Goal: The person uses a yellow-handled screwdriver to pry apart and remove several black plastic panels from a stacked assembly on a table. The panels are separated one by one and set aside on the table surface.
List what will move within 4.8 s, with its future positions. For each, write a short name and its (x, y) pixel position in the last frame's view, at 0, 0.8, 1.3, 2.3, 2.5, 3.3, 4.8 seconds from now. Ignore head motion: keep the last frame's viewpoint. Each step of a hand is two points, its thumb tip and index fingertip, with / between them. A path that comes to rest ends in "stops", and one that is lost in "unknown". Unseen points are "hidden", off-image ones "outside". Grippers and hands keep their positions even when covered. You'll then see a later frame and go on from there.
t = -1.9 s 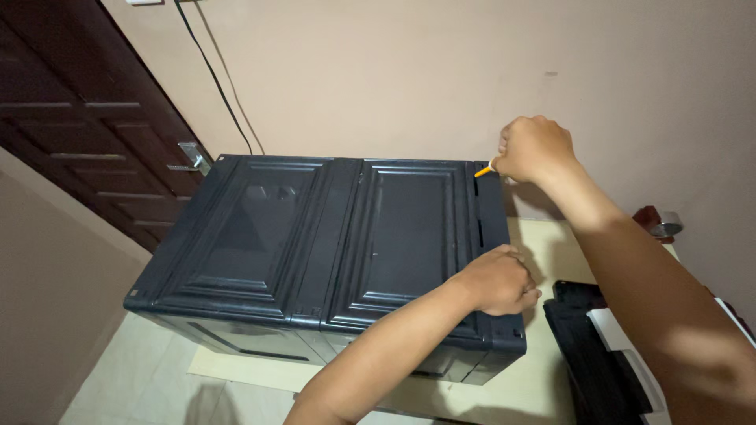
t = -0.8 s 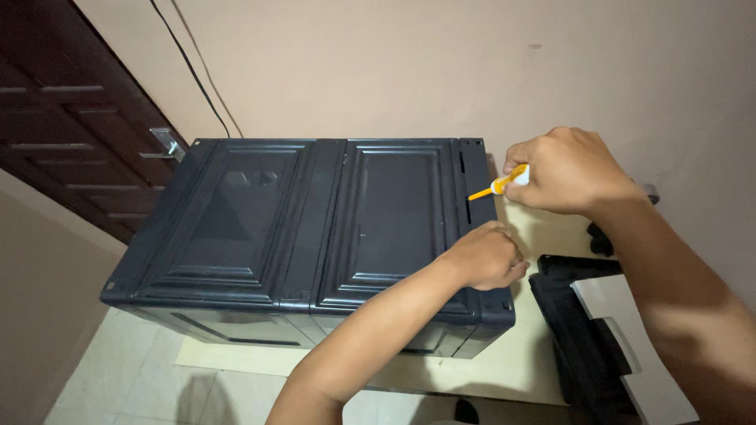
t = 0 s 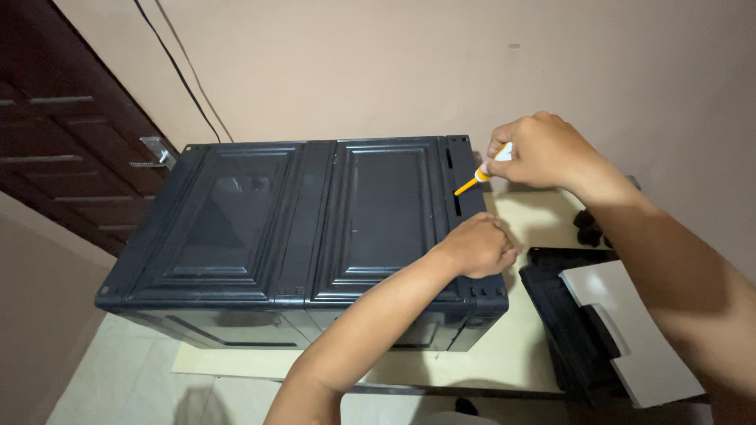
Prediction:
yellow-handled screwdriver: (483, 174) (566, 311) (524, 293) (598, 275) (545, 213) (471, 103) (573, 251)
left hand: (516, 255)/(496, 263) (510, 264)/(498, 265) (520, 248)/(506, 249) (515, 238)/(473, 183) (513, 253)/(467, 185) (504, 254)/(474, 180) (473, 215)/(475, 190)
right hand: (489, 171)/(496, 158) (584, 326)/(610, 300) (532, 315)/(539, 289) (639, 308)/(640, 300) (569, 232)/(583, 221) (471, 86)/(479, 63) (604, 273)/(611, 258)

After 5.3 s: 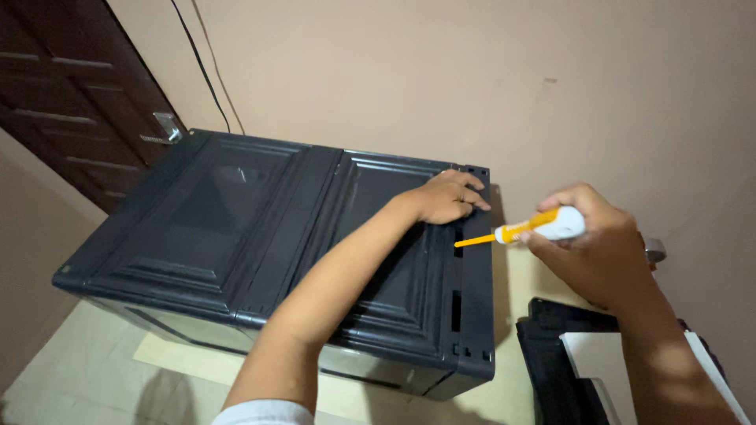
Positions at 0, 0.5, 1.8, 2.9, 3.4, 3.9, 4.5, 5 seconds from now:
yellow-handled screwdriver: (510, 234) (491, 225) (501, 370) (502, 362) (512, 359) (497, 349) (531, 389) (532, 369)
black plastic tray-shaped end panel: (477, 269) (477, 269) (474, 267) (480, 260) (478, 273) (470, 262) (494, 293) (491, 282)
left hand: (471, 211)/(491, 210) (486, 218)/(491, 203) (484, 220)/(489, 203) (453, 368)/(454, 320) (444, 366)/(450, 320) (439, 373)/(444, 327) stops
right hand: (526, 235)/(546, 207) (502, 223)/(510, 201) (484, 318)/(483, 321) (489, 312)/(492, 311) (502, 306)/(505, 303) (480, 300)/(490, 300) (529, 340)/(532, 335) (530, 312)/(536, 308)

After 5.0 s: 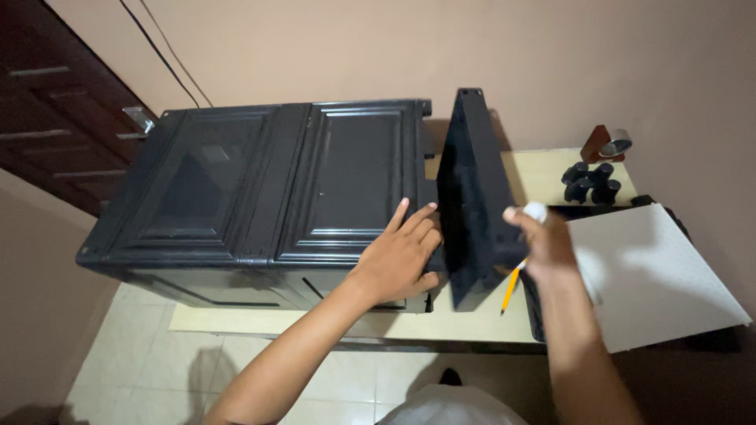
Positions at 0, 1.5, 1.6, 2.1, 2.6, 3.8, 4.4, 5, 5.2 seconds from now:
yellow-handled screwdriver: (521, 262) (641, 328) (698, 357) outside (649, 421) (629, 390) (613, 350) (428, 341) (407, 321)
black plastic tray-shaped end panel: (475, 198) (587, 172) (556, 169) (603, 273) (630, 279) (647, 273) (601, 267) stops
left hand: (434, 276)/(430, 241) (523, 301)/(498, 269) (513, 283)/(489, 254) (542, 298)/(535, 284) (567, 285)/(561, 276) (573, 297)/(545, 295) (541, 357)/(553, 353) (351, 303)/(358, 289) (297, 301)/(285, 278)
right hand: (511, 212)/(517, 209) (718, 253)/(689, 230) outside (651, 381)/(647, 385) (636, 382)/(637, 382) (701, 355)/(673, 358) (702, 341)/(661, 339) (449, 382)/(439, 341) (427, 361)/(420, 319)

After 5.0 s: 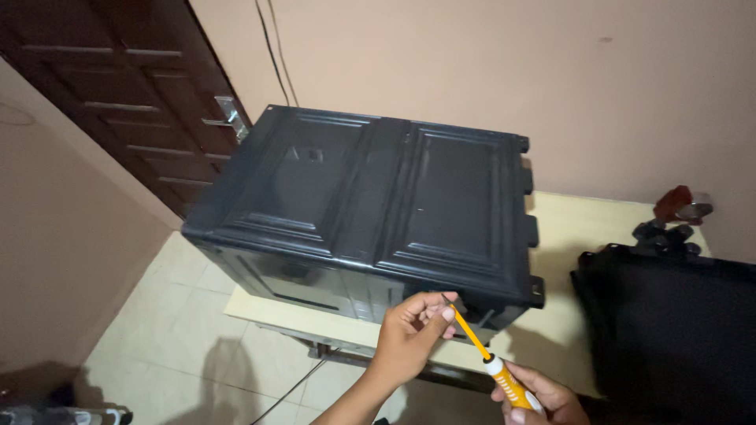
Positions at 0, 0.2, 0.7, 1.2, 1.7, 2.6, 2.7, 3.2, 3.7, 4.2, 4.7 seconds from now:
yellow-handled screwdriver: (495, 367) (479, 342) (453, 270) (439, 274) (431, 279) (427, 263) (420, 259) (420, 244) (370, 222) (363, 222) (369, 219)
left hand: (451, 311)/(457, 298) (401, 299)/(392, 274) (374, 281)/(369, 259) (378, 281)/(367, 263) (379, 281)/(367, 265) (378, 279)/(366, 264) (378, 280)/(365, 264) (380, 279)/(366, 263) (384, 281)/(374, 259) (424, 289)/(417, 270) (432, 290)/(424, 277)
right hand: (517, 414)/(506, 370) (499, 387)/(493, 342) (465, 299)/(471, 268) (453, 301)/(459, 273) (448, 301)/(450, 277) (449, 282)/(437, 252) (443, 274)/(432, 251) (454, 261)/(441, 239) (381, 233)/(380, 214) (375, 233)/(368, 212) (368, 224)/(377, 208)

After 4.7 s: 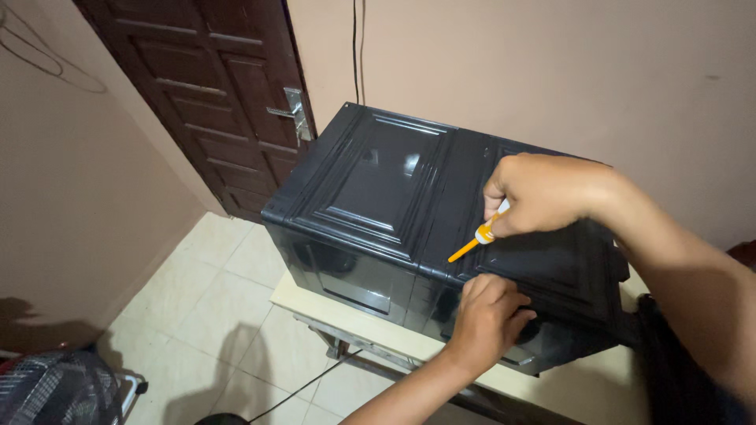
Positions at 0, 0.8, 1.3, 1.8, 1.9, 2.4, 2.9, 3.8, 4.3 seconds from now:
yellow-handled screwdriver: (484, 234) (500, 247) (492, 239) (478, 237) (482, 236) (525, 189) (523, 123) (519, 122) (532, 115)
left hand: (531, 318)/(525, 303) (540, 326)/(531, 310) (541, 327)/(531, 313) (541, 328)/(531, 315) (545, 328)/(534, 314) (545, 328)/(534, 312) (551, 325)/(539, 309) (570, 194)/(550, 161) (569, 190)/(549, 155)
right hand: (486, 239)/(493, 223) (525, 256)/(504, 235) (504, 248)/(491, 226) (482, 246)/(480, 223) (488, 237)/(478, 220) (547, 192)/(541, 179) (531, 131)/(535, 116) (530, 122)/(530, 114) (554, 122)/(547, 109)

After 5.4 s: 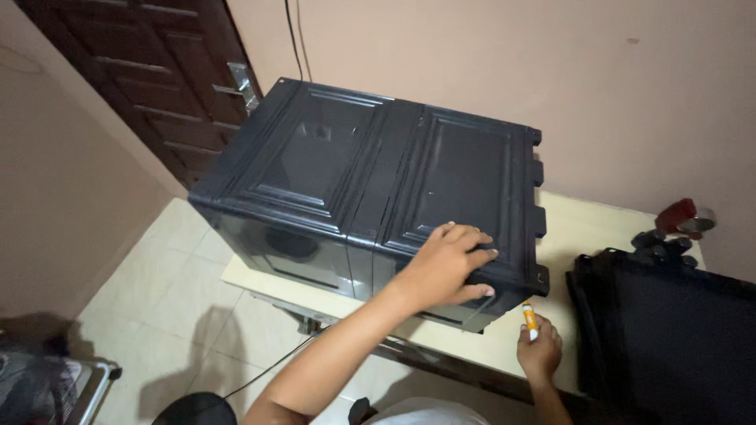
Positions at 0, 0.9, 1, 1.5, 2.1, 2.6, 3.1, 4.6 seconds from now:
glossy black plastic door panel: (428, 297) (428, 297) (428, 297) (430, 283) (431, 288) (433, 293) (438, 293) (588, 381)
left hand: (488, 293)/(493, 255) (503, 295)/(491, 263) (505, 295)/(492, 263) (544, 301)/(539, 279) (549, 293)/(543, 276) (551, 299)/(547, 279) (551, 301)/(545, 279) (548, 302)/(535, 296)
right hand: (524, 324)/(535, 311) (507, 314)/(524, 294) (500, 312)/(508, 291) (496, 297)/(493, 295) (493, 297)/(491, 288) (495, 305)/(493, 293) (506, 306)/(510, 305) (698, 400)/(713, 416)

